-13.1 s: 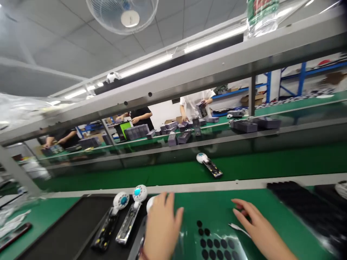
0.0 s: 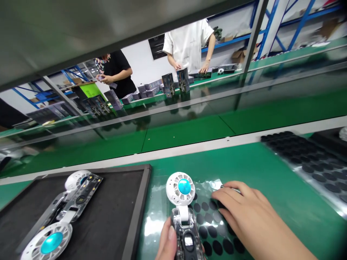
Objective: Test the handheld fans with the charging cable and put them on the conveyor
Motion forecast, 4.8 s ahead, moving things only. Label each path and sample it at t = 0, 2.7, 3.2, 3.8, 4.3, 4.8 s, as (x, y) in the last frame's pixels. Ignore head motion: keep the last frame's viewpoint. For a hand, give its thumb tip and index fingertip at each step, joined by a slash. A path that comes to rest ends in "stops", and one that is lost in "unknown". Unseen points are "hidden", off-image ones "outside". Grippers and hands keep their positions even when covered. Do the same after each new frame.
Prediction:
white charging cable: (233, 189) (269, 215) stops
right hand: (225, 205)/(213, 203) (217, 205)/(202, 189) (220, 204)/(205, 188) (219, 203)/(211, 183) (212, 210)/(194, 184) (197, 191)/(183, 179)

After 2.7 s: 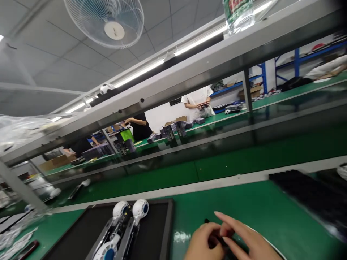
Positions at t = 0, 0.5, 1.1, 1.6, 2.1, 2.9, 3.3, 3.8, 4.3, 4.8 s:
round black sticker: hidden hidden (224, 233) hidden hidden hidden hidden hidden (193, 226) (196, 228)
left hand: (222, 251)/(228, 235) (231, 249)/(232, 238) (235, 252)/(233, 240) (209, 236)/(201, 212) (208, 241)/(203, 214) (213, 239)/(211, 223) (213, 238)/(213, 224) (216, 241)/(211, 221) (207, 251)/(195, 210) (209, 254)/(202, 212)
right hand: (230, 235)/(215, 217) (232, 234)/(216, 216) (231, 233)/(219, 211) (233, 249)/(212, 219) (216, 227)/(203, 215) (211, 240)/(200, 235) (215, 230)/(200, 219) (208, 233)/(195, 224) (214, 226)/(198, 211) (203, 216)/(202, 216)

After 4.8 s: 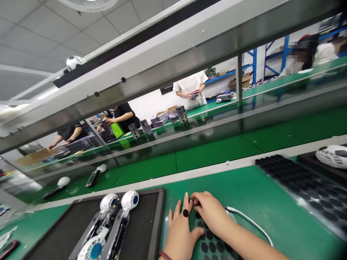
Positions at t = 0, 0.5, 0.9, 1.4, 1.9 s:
right hand: (192, 202)/(191, 201) (195, 209)/(188, 205) (194, 207)/(187, 204) (201, 210)/(189, 203) (194, 211)/(194, 214)

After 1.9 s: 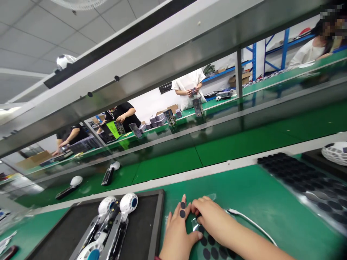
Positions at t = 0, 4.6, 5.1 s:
right hand: (195, 215)/(195, 218) (194, 168)/(205, 156) (197, 178)/(187, 170)

